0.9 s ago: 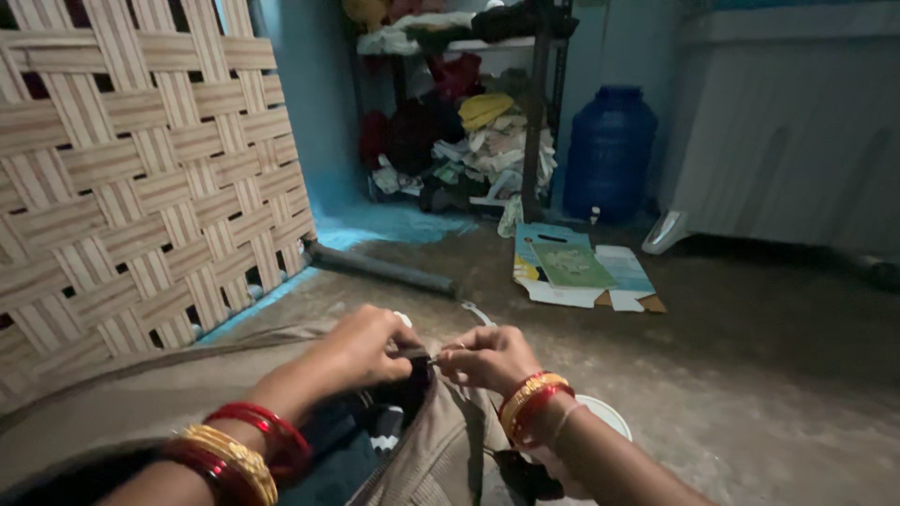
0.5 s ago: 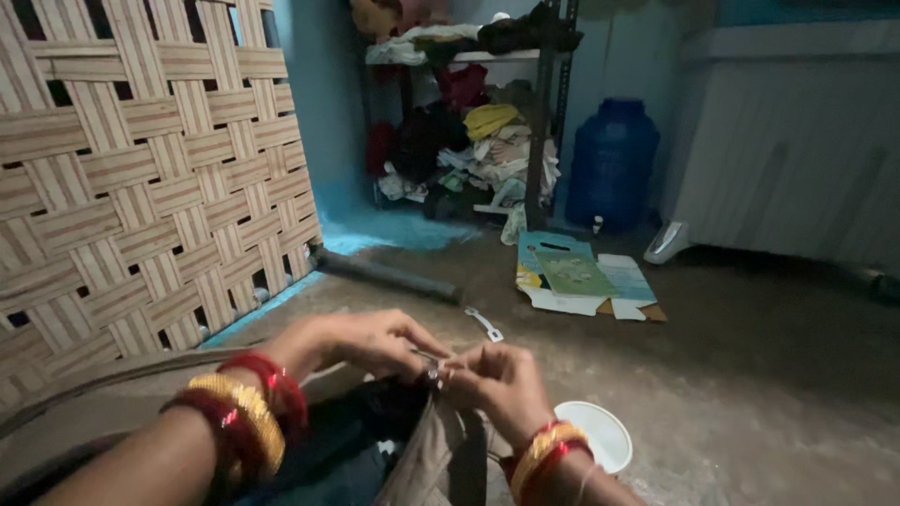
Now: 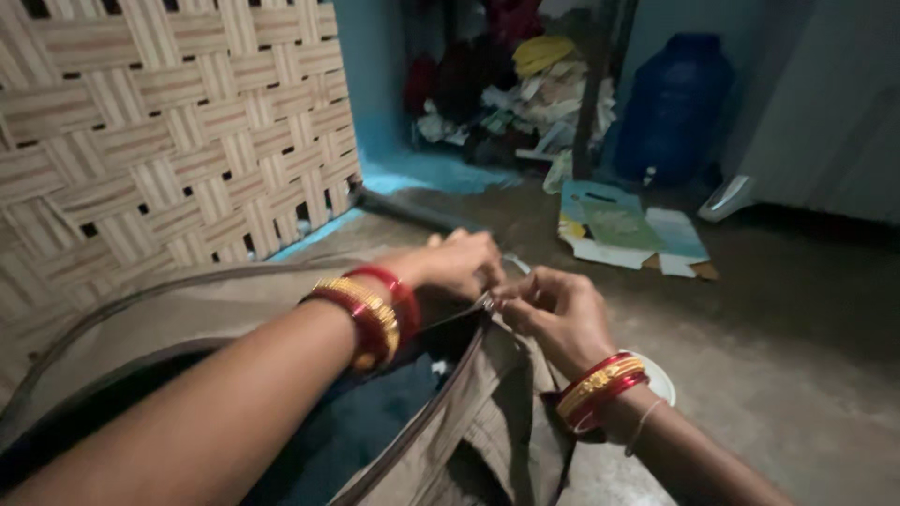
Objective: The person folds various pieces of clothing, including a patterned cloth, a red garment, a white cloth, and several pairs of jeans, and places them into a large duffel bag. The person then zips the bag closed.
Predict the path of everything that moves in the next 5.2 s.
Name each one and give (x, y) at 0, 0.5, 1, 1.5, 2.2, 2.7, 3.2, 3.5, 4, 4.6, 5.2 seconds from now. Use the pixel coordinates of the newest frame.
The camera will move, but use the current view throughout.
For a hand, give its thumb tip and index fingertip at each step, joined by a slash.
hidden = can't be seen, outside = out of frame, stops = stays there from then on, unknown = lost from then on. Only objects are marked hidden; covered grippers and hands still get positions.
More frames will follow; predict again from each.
brown duffel bag: (330, 415) (321, 428) (280, 437) (273, 449) (285, 455) (267, 465) outside outside outside outside outside
left hand: (478, 299)/(499, 293) (471, 295)/(485, 291) (297, 345)/(324, 331) (279, 355)/(313, 330) (295, 376)/(300, 364) (73, 487)/(90, 457) outside outside outside outside (0, 451)/outside
right hand: (504, 306)/(504, 301) (369, 370)/(376, 365) (342, 362)/(343, 354) (298, 360)/(308, 358) (347, 386)/(323, 362) (354, 345)/(347, 329) (208, 412)/(206, 383) outside outside outside (63, 440)/(23, 328)

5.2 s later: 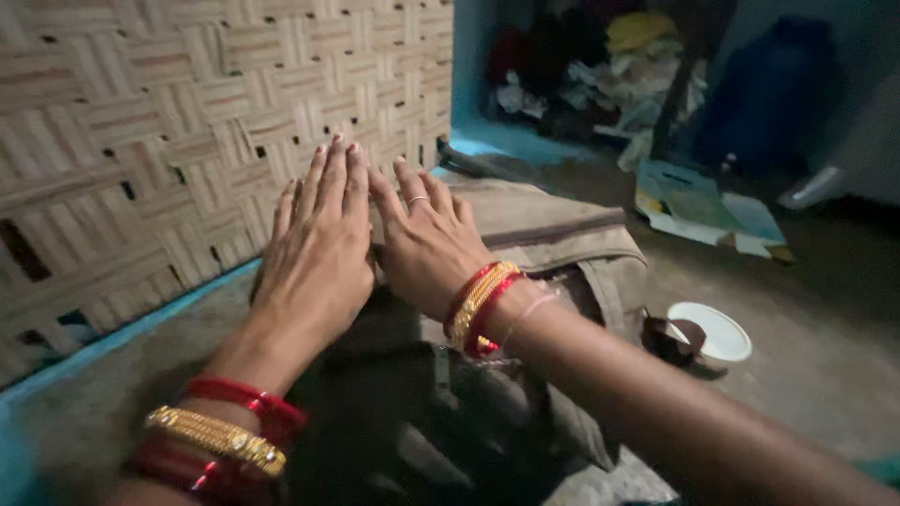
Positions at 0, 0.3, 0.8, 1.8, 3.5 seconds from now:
left hand: (364, 247)/(350, 147) (380, 267)/(399, 184) (444, 226)/(464, 155) (268, 169)/(418, 131) unknown
right hand: (381, 254)/(374, 169) (417, 256)/(420, 182) (469, 246)/(479, 168) (575, 138)/(477, 140) (769, 54)/(645, 80)

